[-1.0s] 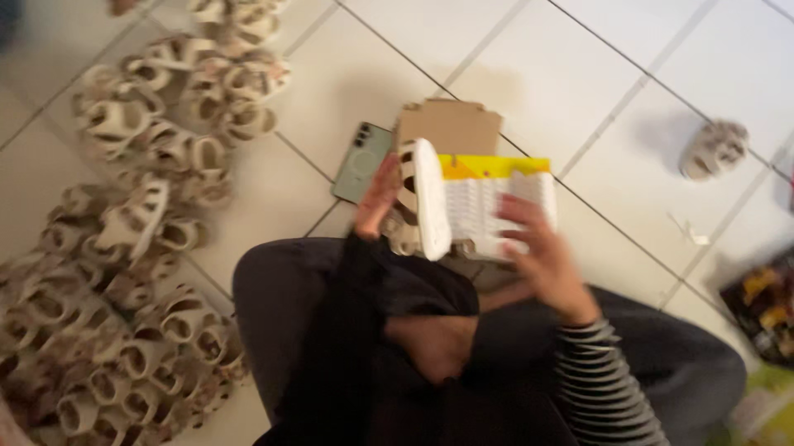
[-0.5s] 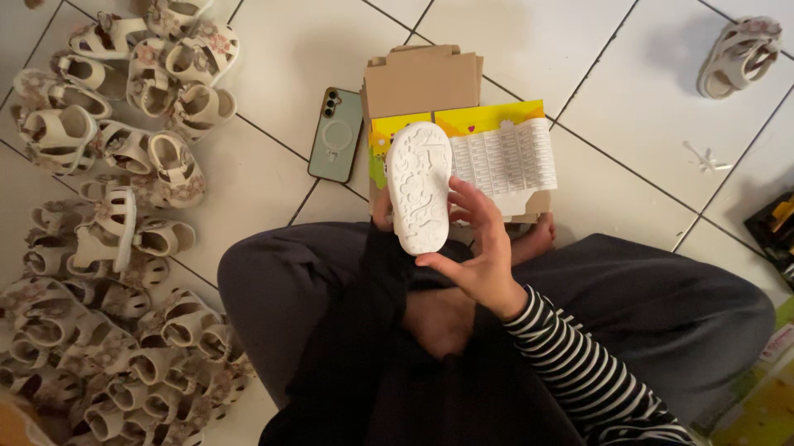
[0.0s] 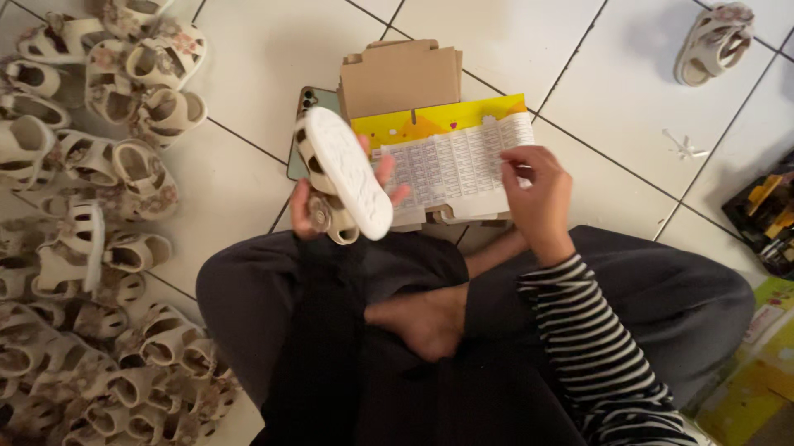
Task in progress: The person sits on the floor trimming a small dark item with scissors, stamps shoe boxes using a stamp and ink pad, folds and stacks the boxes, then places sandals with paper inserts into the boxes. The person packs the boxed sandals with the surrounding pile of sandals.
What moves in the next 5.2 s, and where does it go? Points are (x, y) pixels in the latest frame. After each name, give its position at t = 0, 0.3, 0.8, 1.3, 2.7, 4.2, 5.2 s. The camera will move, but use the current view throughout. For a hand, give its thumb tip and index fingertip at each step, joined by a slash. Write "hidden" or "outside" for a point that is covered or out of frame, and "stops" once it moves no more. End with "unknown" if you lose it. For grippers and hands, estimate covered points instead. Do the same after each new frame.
cream floral toddler sandal: (341, 176) (337, 170) (349, 170) (352, 168) (360, 168) (416, 170) (419, 172)
left hand: (304, 184)/(349, 135) (295, 177)/(333, 130) (306, 176)/(343, 131) (310, 175)/(345, 130) (316, 172)/(346, 132) (422, 220)/(375, 132) (431, 226)/(384, 132)
right hand: (498, 166)/(497, 154) (434, 178)/(448, 152) (431, 178)/(447, 149) (429, 175)/(444, 153) (440, 163)/(442, 157) (468, 182)/(461, 171) (430, 194)/(435, 172)

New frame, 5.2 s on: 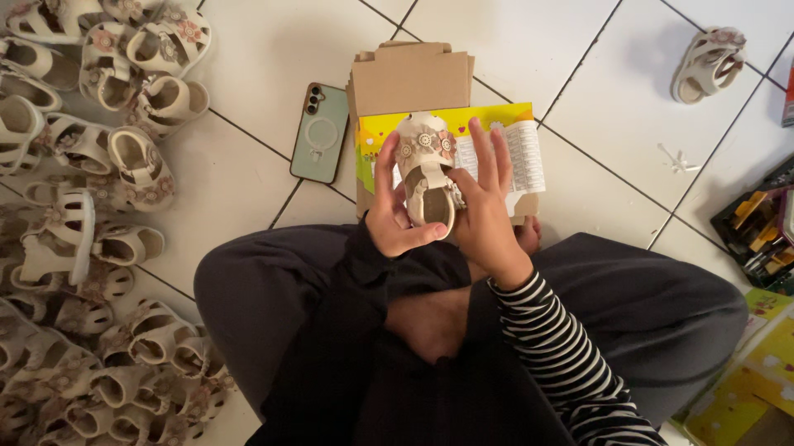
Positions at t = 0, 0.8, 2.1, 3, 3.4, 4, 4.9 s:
cream floral toddler sandal: (426, 176) (423, 171) (609, 156) (605, 182) (609, 166) (655, 122) (653, 115)
cream floral toddler sandal: (707, 64) (707, 64) (707, 64) (732, 30) (739, 8) stops
cream floral toddler sandal: (169, 105) (169, 105) (169, 105) (169, 105) (169, 105) (169, 105) (151, 94)
left hand: (440, 229)/(395, 134) (432, 220)/(388, 134) (407, 219)/(429, 183) (420, 217)/(442, 207) (413, 217)/(443, 195) (413, 212)/(444, 186) (214, 110)/(172, 79)
right hand: (438, 198)/(444, 177) (446, 185)/(442, 181) (637, 153)/(640, 156) (680, 77)/(698, 43) (613, 159)/(637, 132) (642, 121)/(687, 98) (514, 165)/(520, 131)

